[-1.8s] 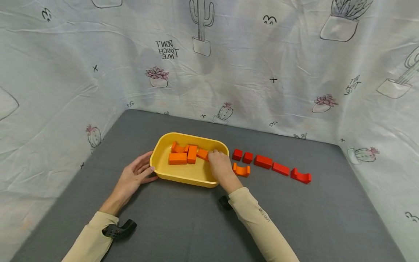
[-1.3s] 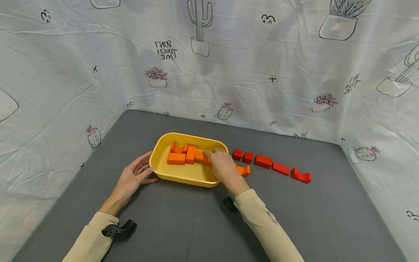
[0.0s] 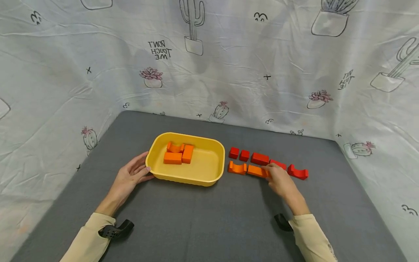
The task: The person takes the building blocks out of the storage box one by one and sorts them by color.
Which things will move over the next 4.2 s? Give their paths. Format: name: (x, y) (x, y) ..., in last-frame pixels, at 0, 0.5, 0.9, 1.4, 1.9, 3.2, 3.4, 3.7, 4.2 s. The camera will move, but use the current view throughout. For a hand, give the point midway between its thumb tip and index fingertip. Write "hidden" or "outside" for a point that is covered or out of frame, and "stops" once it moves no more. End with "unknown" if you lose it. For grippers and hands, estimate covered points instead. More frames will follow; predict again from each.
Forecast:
orange rectangular block: (187, 154) (187, 154) (187, 154) (187, 154) (187, 154) (193, 165) (197, 163) (208, 158) (253, 158)
right hand: (264, 175) (262, 176) (257, 165) (211, 157) (188, 155) (192, 166) (196, 164) (208, 160) (254, 161)

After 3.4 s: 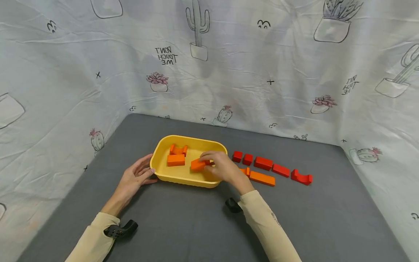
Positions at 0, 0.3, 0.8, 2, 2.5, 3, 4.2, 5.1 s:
orange rectangular block: (200, 164) (210, 160) (255, 160) (288, 182) stops
orange rectangular block: (175, 160) (175, 160) (175, 160) (175, 160) (175, 160) (175, 160) (176, 163) (185, 158)
right hand: (199, 166) (211, 162) (257, 164) (290, 184) (252, 170) (189, 165) (176, 166) (186, 162)

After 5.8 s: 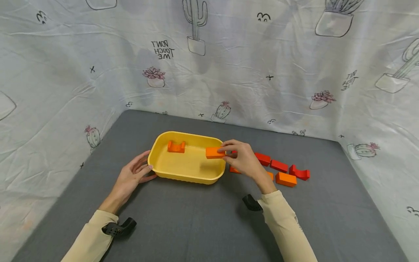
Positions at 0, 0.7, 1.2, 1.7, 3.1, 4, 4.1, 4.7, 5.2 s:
orange rectangular block: (216, 153) (270, 163) (305, 175) (308, 187) stops
right hand: (218, 156) (274, 169) (311, 179) (314, 191) (224, 156) (177, 147) (175, 148) (173, 149) (178, 150)

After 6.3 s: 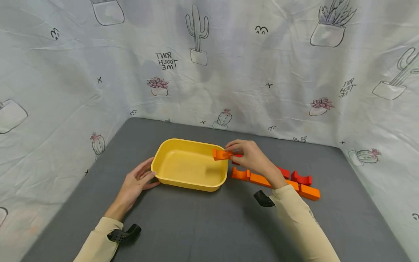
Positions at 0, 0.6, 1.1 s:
orange arch block: (223, 155) (276, 166) (314, 183)
right hand: (226, 156) (281, 170) (319, 186)

